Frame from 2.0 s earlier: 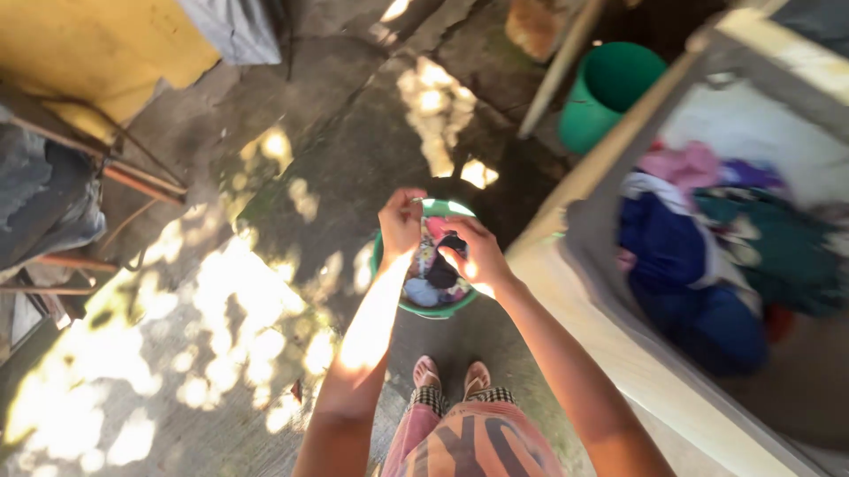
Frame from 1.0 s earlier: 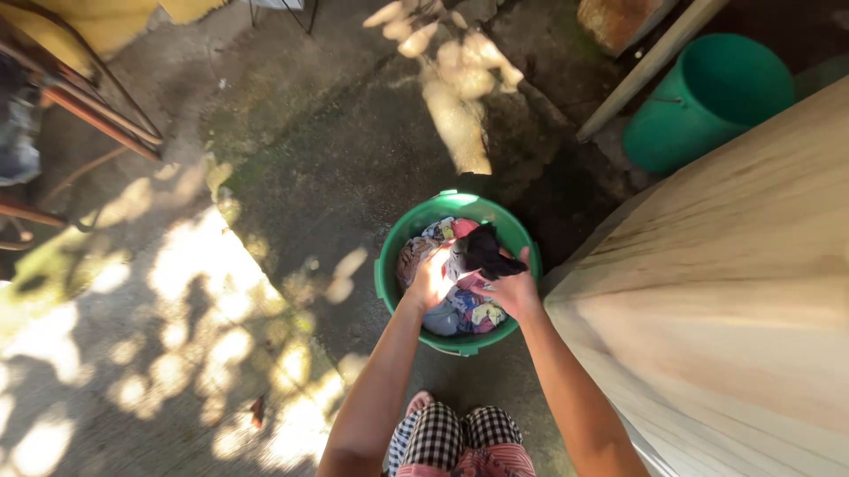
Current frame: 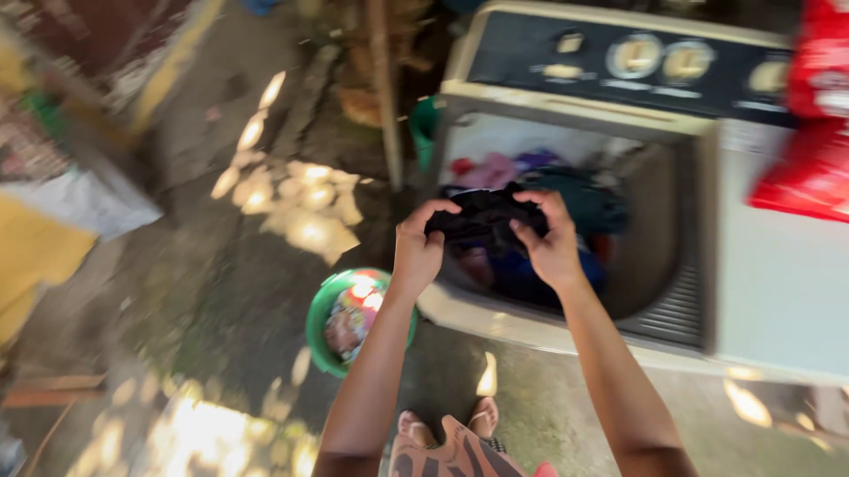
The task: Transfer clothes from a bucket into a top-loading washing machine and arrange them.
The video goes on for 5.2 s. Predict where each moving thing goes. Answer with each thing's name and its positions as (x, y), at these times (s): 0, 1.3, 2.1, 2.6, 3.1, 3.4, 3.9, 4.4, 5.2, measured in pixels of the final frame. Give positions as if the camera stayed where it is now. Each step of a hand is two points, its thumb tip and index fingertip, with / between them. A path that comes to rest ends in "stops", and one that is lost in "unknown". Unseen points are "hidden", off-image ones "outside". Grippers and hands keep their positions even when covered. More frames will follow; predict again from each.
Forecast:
black garment: (484, 219) (582, 284) stops
pink shirt with blue print: hidden hidden (368, 310) (352, 303) (313, 294) (311, 291) (317, 275) (300, 270) (298, 259)
left hand: (434, 236)/(453, 209) (324, 271)/(319, 257) (356, 322)/(352, 314) (353, 318)/(337, 313) (276, 283)/(285, 271) (260, 281)/(268, 287) (265, 275)/(250, 255) (195, 226)/(212, 210) (296, 249)/(309, 232)
right hand: (513, 226)/(520, 199) (343, 304)/(333, 280) (374, 318)/(370, 289) (355, 304)/(350, 291) (312, 294)/(310, 279) (324, 256)/(328, 257) (320, 222)/(317, 224) (371, 249)/(366, 243) (276, 209)/(275, 187)

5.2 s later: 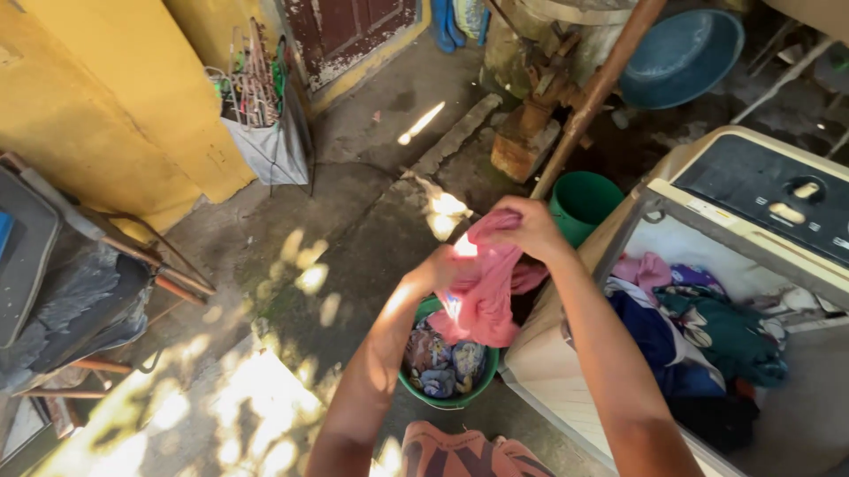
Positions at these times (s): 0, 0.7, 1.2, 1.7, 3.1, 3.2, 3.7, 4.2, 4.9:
pink shirt with blue print: (483, 281) (473, 292) (470, 286) (463, 296) (449, 287) (459, 284) (455, 290) (448, 279) (486, 288)
left hand: (480, 272)/(489, 261) (472, 294)/(477, 291) (439, 313)/(438, 296) (484, 268)/(488, 269) (454, 285)/(457, 285) (442, 293)/(439, 289) (435, 277)/(438, 269) (456, 272)/(465, 261) (468, 281)/(477, 268)
right hand: (486, 237)/(491, 220) (504, 248)/(498, 244) (526, 248)/(526, 240) (478, 301)/(480, 276) (490, 267)/(489, 255) (513, 252)/(517, 246) (514, 257)/(497, 258) (480, 285)/(469, 280) (508, 285)/(514, 258)

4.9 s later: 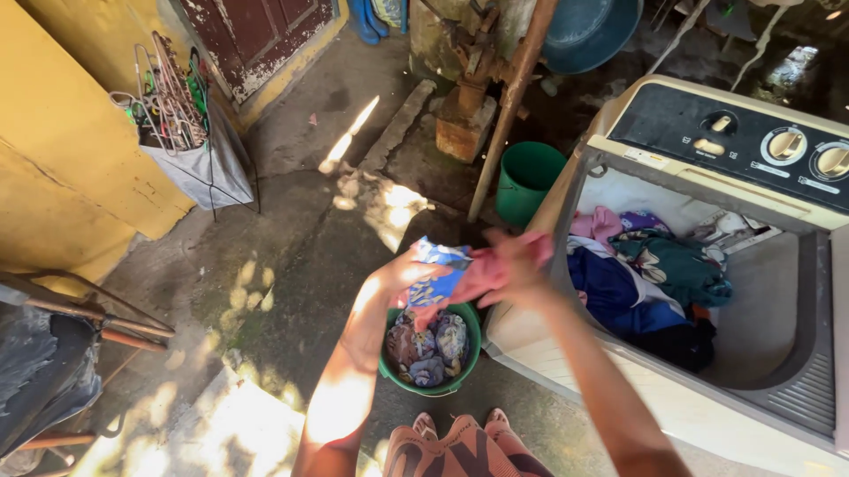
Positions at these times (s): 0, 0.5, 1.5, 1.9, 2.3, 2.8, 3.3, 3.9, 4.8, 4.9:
pink shirt with blue print: (464, 276) (427, 280) (680, 220) (677, 222) (637, 229) (647, 218) (658, 205) stops
blue and white garment: (617, 289) (617, 289) (617, 289) (617, 289) (617, 289) (620, 285) (607, 287) (629, 267) (654, 293) (654, 293)
left hand: (445, 272)/(451, 257) (312, 262)/(321, 263) (615, 186)/(635, 184) (622, 260)/(611, 204) (586, 266)/(601, 247) (618, 257)/(615, 234) (630, 257)/(627, 232) (602, 257)/(613, 249) (425, 318)/(428, 310) (421, 324)/(423, 318)
right hand: (485, 268)/(485, 240) (502, 237)/(498, 225) (722, 226)/(689, 214) (689, 242)/(718, 220) (620, 289)/(627, 261) (627, 267)/(626, 257) (613, 287)/(614, 272) (647, 255)/(642, 245) (445, 320)/(444, 313) (448, 335)/(448, 325)

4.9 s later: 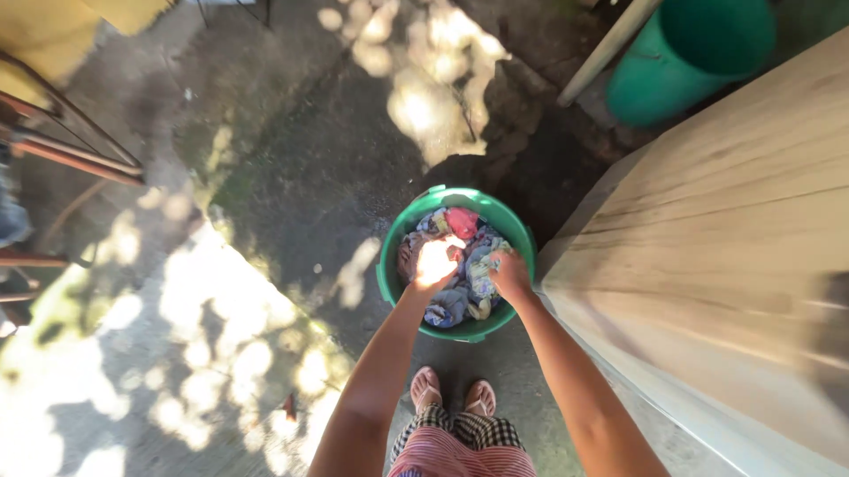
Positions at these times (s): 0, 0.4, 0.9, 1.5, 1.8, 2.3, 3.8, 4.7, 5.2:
yellow patterned garment: (486, 262) (485, 259) (551, 242) outside hidden hidden hidden hidden outside
left hand: (455, 252)/(460, 244) (454, 276)/(463, 254) (504, 236)/(505, 213) outside unknown
right hand: (489, 269)/(493, 256) (488, 264)/(498, 258) (538, 281)/(569, 211) outside unknown

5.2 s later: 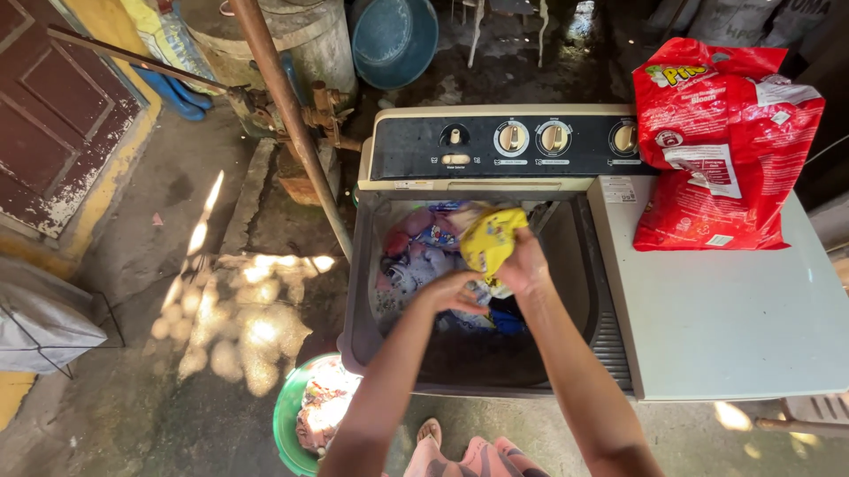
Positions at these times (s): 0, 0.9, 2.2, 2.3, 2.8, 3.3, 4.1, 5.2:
yellow patterned garment: (490, 244) (505, 256) (478, 262) (484, 255) (470, 265) (444, 264) (429, 304) (429, 304)
left hand: (484, 272)/(482, 277) (512, 276)/(506, 252) (416, 235)/(424, 237) (392, 225)/(405, 226) (451, 254)/(440, 241) (421, 217)/(416, 222) (288, 303)/(288, 294) (302, 414)/(299, 411)
right hand: (513, 218)/(488, 212) (479, 240)/(472, 243) (560, 278)/(559, 254) (608, 245)/(599, 234) (488, 227)/(484, 215) (492, 237)/(490, 238) (329, 319)/(321, 302) (324, 384)/(328, 358)

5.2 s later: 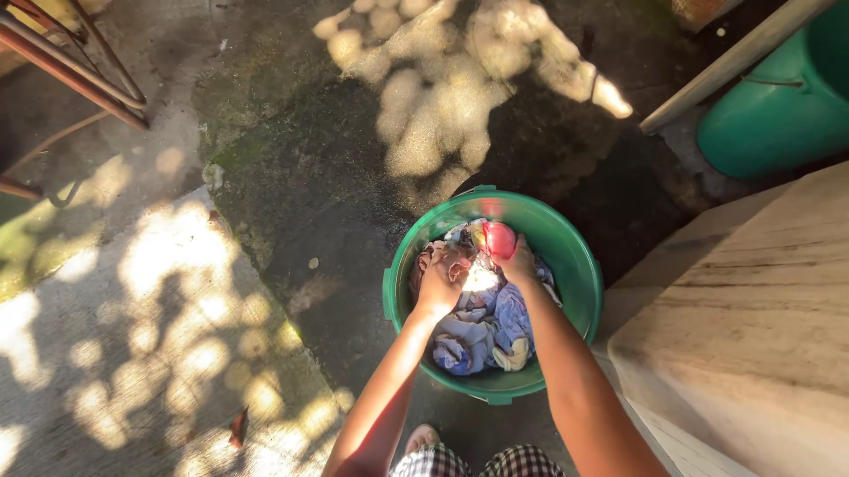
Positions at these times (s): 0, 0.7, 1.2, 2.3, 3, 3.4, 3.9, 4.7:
coral red garment: (497, 240) (569, 278) (738, 247) hidden outside outside outside hidden
left hand: (466, 272)/(468, 264) (528, 247)/(538, 223) (705, 159)/(675, 227) unknown
right hand: (492, 251)/(523, 229) (598, 299)/(601, 248) outside/(831, 170) unknown

